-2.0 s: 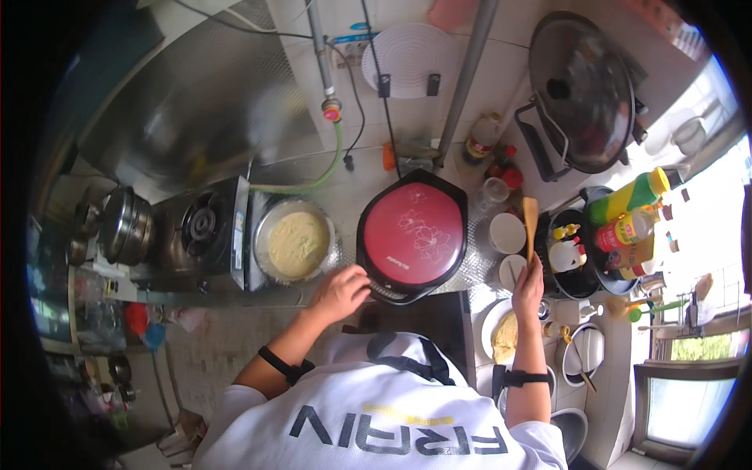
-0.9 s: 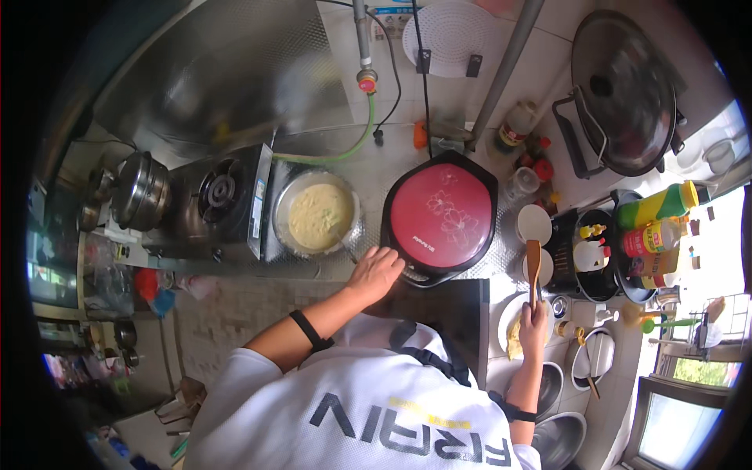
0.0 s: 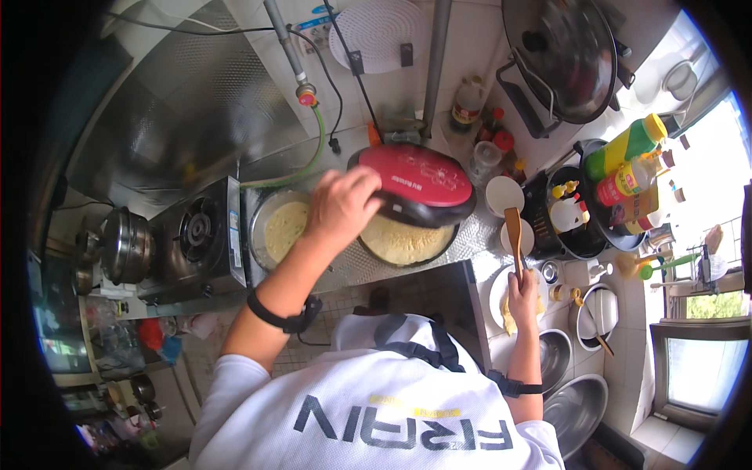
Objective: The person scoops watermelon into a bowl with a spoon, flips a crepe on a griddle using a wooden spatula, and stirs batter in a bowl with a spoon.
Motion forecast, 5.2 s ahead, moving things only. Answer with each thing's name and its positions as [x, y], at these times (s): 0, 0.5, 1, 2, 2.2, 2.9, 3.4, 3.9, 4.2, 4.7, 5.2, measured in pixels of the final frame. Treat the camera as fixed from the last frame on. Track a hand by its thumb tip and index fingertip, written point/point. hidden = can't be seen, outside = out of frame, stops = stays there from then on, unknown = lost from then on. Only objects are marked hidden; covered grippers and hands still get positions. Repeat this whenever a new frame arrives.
wooden spatula: [515, 240] [507, 248] [504, 257] [460, 224] [439, 195] [391, 196] [383, 222] [400, 251] [418, 256] [456, 249] [457, 205]
red and black griddle lid: [415, 180] [438, 123] [444, 110] stops
round crepe: [407, 239] [407, 239] [407, 239] [407, 239] [414, 217] [384, 216] [385, 215] [383, 218] [386, 216] [395, 214] [396, 214]
left hand: [376, 199]/[375, 184] [423, 69]/[422, 54] [441, 49]/[437, 24] [408, 166]/[410, 145] [338, 251]/[339, 240] [286, 276]/[287, 272] [299, 273]/[299, 270] unknown
right hand: [512, 271]/[515, 279] [506, 278]/[511, 287] [504, 286]/[507, 290] [471, 250]/[470, 233] [443, 218]/[444, 199] [400, 213]/[398, 198] [400, 240]/[392, 223] [430, 264]/[411, 250] [450, 259]/[430, 251] [493, 249]/[472, 244] [463, 230]/[461, 209]

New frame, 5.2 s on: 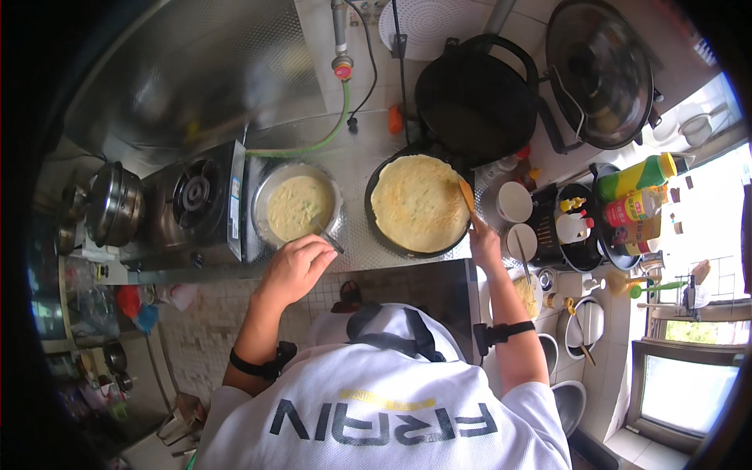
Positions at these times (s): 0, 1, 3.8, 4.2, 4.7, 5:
wooden spatula: [470, 203] [438, 189] [441, 255] [437, 264] [453, 237] [445, 239]
right hand: [473, 228]/[474, 208] [440, 211]/[439, 190] [470, 274]/[455, 257] [466, 282]/[454, 268] [474, 270]/[465, 251] [467, 266]/[457, 249]

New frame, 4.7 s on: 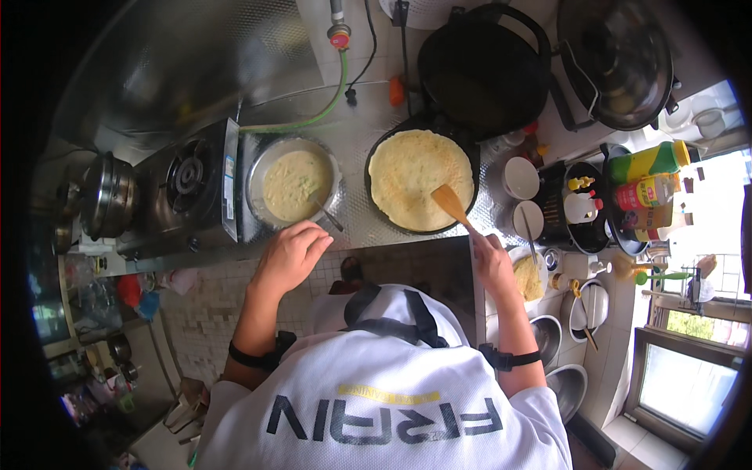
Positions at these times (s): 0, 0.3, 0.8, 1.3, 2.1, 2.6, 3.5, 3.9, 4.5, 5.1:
wooden spatula: [458, 214] [450, 215] [454, 213] [454, 215] [464, 191] [463, 174] [418, 173] [405, 181] [414, 209] [445, 233]
right hand: [479, 248]/[470, 229] [472, 244]/[461, 226] [473, 240]/[464, 224] [473, 239]/[466, 223] [479, 215]/[474, 201] [471, 201]/[469, 180] [437, 193]/[427, 176] [425, 199]/[414, 184] [441, 229]/[431, 221] [476, 256]/[465, 242]

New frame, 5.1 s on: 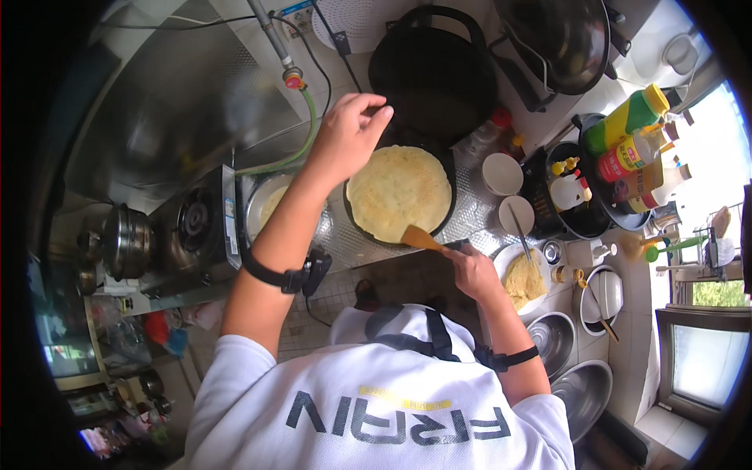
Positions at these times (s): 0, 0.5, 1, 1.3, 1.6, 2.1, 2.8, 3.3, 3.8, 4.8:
wooden spatula: [431, 243] [446, 231] [458, 230] [467, 219] [518, 208] [510, 193] [504, 190] stops
red and black griddle lid: [432, 82] [433, 82] [426, 83] [425, 90] [415, 126] [401, 184] stops
metal spoon: [310, 241] [310, 241] [310, 241] [310, 241] [310, 241] [310, 241] [310, 241] [310, 241] [310, 241] [314, 204]
left hand: [388, 109]/[383, 100] [411, 30]/[398, 18] [416, 13]/[410, 6] [404, 20]/[398, 9] [371, 102]/[369, 87] [361, 242]/[365, 238] [303, 265]/[299, 255] [280, 307]/[276, 301] [291, 364]/[286, 360] [219, 338]/[222, 333]
right hand: [462, 261]/[448, 249] [475, 257]/[461, 241] [482, 257]/[474, 237] [488, 251]/[483, 232] [517, 236]/[524, 222] [516, 207]/[522, 194] [206, 450]/[201, 431] outside [285, 403]/[278, 402] [324, 202]/[325, 198]

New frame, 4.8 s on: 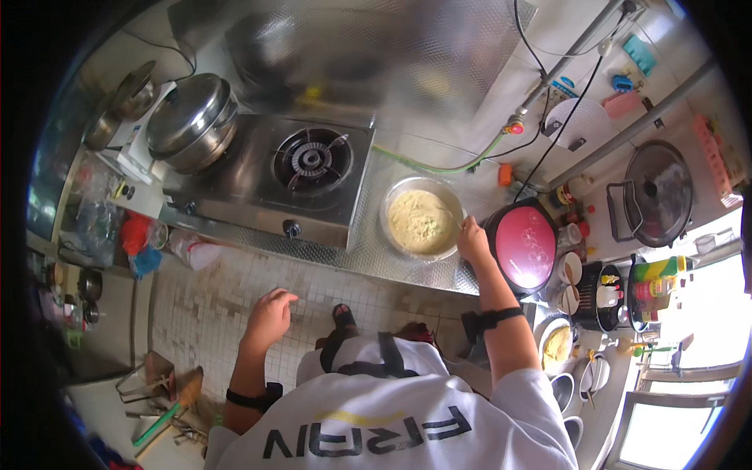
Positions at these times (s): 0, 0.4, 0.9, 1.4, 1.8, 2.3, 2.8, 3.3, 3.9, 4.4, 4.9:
metal spoon: [457, 223] [418, 212] [451, 213] [441, 234] [417, 217] [422, 211] [417, 222] [423, 236] [428, 249] [435, 246] [415, 198]
left hand: [287, 303]/[295, 299] [291, 306]/[293, 302] [303, 307]/[305, 301] [303, 305]/[305, 301] [306, 302]/[308, 298] [308, 302]/[310, 297] [312, 299]/[313, 292] [313, 299]/[315, 292] [311, 299]/[313, 293] [306, 301]/[307, 296] [303, 305]/[304, 300]
right hand: [463, 226]/[462, 223] [432, 217]/[430, 214] [458, 210]/[456, 210] [454, 228]/[452, 226] [426, 218]/[424, 215] [431, 216]/[428, 212] [435, 228]/[432, 226] [441, 238]/[435, 237] [443, 248]/[440, 247] [445, 240]/[441, 236] [431, 202]/[428, 200]

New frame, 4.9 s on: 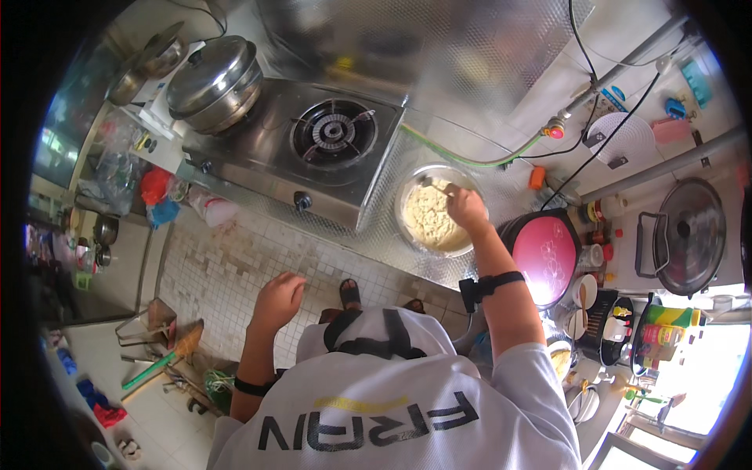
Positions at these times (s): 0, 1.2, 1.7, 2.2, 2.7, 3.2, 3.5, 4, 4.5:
metal spoon: [436, 187] [477, 205] [474, 196] [459, 202] [450, 230] [449, 216] [454, 202] [436, 198] [444, 199]
right hand: [452, 194]/[450, 191] [491, 212]/[489, 211] [479, 204]/[477, 201] [474, 207]/[472, 205] [466, 224]/[463, 223] [472, 215]/[467, 213] [465, 208]/[462, 205] [449, 204]/[448, 202] [455, 206]/[453, 201]

